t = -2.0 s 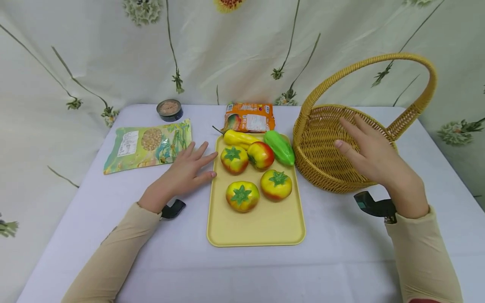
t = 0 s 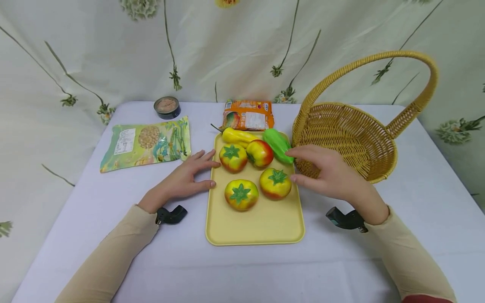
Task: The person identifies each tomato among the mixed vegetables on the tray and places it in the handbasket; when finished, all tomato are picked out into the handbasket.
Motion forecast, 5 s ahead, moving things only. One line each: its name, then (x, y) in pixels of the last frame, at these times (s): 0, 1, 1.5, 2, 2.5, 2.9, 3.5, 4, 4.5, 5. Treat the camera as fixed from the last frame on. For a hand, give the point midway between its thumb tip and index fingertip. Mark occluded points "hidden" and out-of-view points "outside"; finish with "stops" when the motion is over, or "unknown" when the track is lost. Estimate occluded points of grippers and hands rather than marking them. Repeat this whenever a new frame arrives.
yellow-red tomato: (275, 183) (274, 183) (271, 184) (273, 183) (272, 183) (273, 183) (278, 178) (298, 162) (322, 142) (324, 139)
right hand: (279, 168) (264, 189) (260, 190) (263, 190) (263, 188) (263, 188) (269, 183) (288, 168) (312, 147) (313, 141)

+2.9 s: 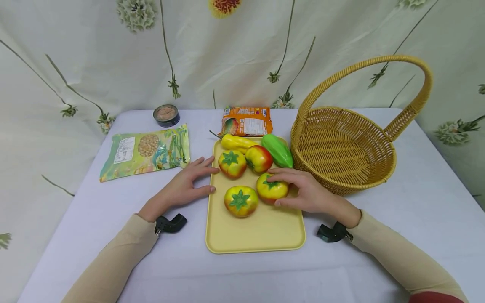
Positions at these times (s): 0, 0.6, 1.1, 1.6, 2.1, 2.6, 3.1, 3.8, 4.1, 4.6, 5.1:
yellow-red tomato: (272, 188) (278, 183) (297, 166) (320, 146) (322, 143) (319, 144) (318, 149) (314, 152) stops
right hand: (262, 193) (269, 188) (287, 173) (311, 151) (311, 145) (309, 145) (306, 148) (308, 153) (307, 153) (306, 151) (308, 147)

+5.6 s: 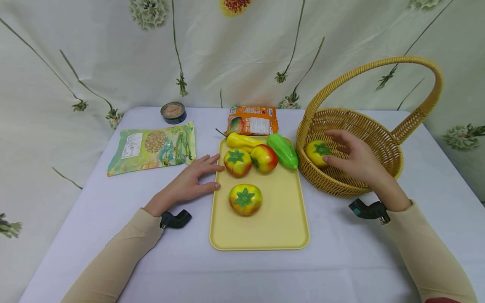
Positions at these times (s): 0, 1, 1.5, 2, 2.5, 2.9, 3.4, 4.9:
right hand: (314, 146) (265, 174) (236, 203) (237, 205) (236, 205) (236, 205) stops

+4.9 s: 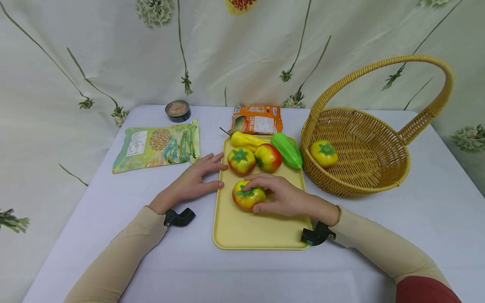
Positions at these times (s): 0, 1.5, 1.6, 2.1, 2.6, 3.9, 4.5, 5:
yellow-red tomato: (249, 196) (251, 193) (254, 188) (283, 167) (322, 151) (353, 140) (350, 150) (349, 152)
right hand: (239, 200) (242, 198) (245, 194) (275, 173) (315, 157) (342, 138) (336, 147) (336, 148)

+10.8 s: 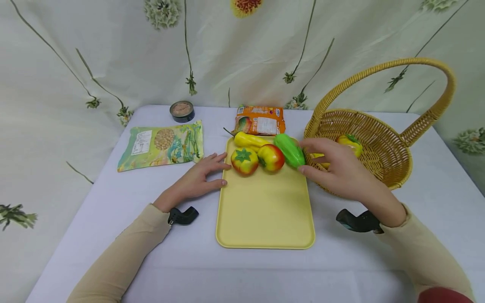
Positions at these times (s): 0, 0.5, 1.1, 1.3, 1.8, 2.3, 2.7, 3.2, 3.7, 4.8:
yellow-red tomato: (271, 158) (271, 158) (271, 158) (271, 158) (271, 160) (271, 165) (273, 168) (273, 168) (274, 165) (306, 161)
right hand: (288, 158) (258, 160) (255, 163) (254, 162) (254, 161) (256, 165) (259, 167) (258, 168) (259, 164) (292, 159)

